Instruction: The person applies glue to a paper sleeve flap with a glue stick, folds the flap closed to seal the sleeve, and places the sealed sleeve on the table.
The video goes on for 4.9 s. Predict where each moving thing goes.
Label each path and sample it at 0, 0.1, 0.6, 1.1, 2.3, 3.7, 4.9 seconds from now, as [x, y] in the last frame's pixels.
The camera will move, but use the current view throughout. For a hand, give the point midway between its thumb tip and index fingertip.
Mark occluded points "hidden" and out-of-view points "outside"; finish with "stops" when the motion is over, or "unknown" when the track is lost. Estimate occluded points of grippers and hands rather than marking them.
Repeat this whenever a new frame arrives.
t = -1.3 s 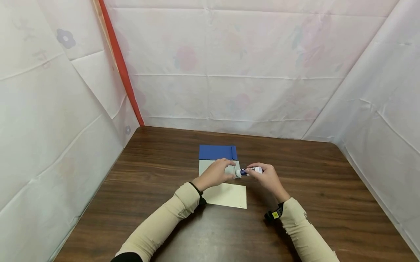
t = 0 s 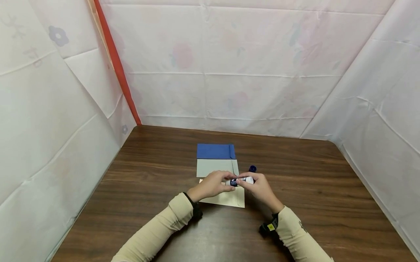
left hand: [231, 184] [231, 185] [230, 185] [229, 185] [227, 180] [231, 176] [231, 175]
right hand: [232, 181] [232, 181] [232, 182] [233, 181] [235, 182] [230, 182] [232, 189]

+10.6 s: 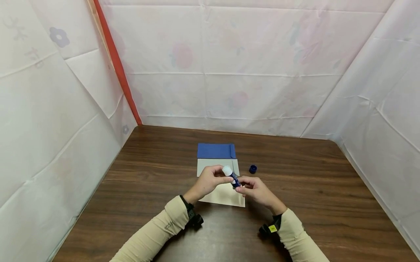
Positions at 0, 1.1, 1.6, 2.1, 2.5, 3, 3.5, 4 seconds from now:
blue and white glue stick: [234, 178] [237, 175] [239, 174] [244, 170] [248, 166] [253, 165] [255, 165] [257, 166]
left hand: [228, 179] [230, 177] [231, 178] [230, 173] [231, 171] [235, 170] [240, 168] [245, 167]
right hand: [229, 188] [231, 181] [234, 179] [239, 174] [244, 170] [249, 169] [251, 169] [252, 169]

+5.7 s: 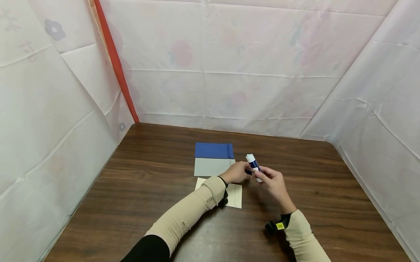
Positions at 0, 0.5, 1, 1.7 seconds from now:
dark blue glue stick cap: [249, 172] [247, 170] [241, 168] [230, 168]
left hand: [246, 176] [245, 173] [239, 169] [230, 168]

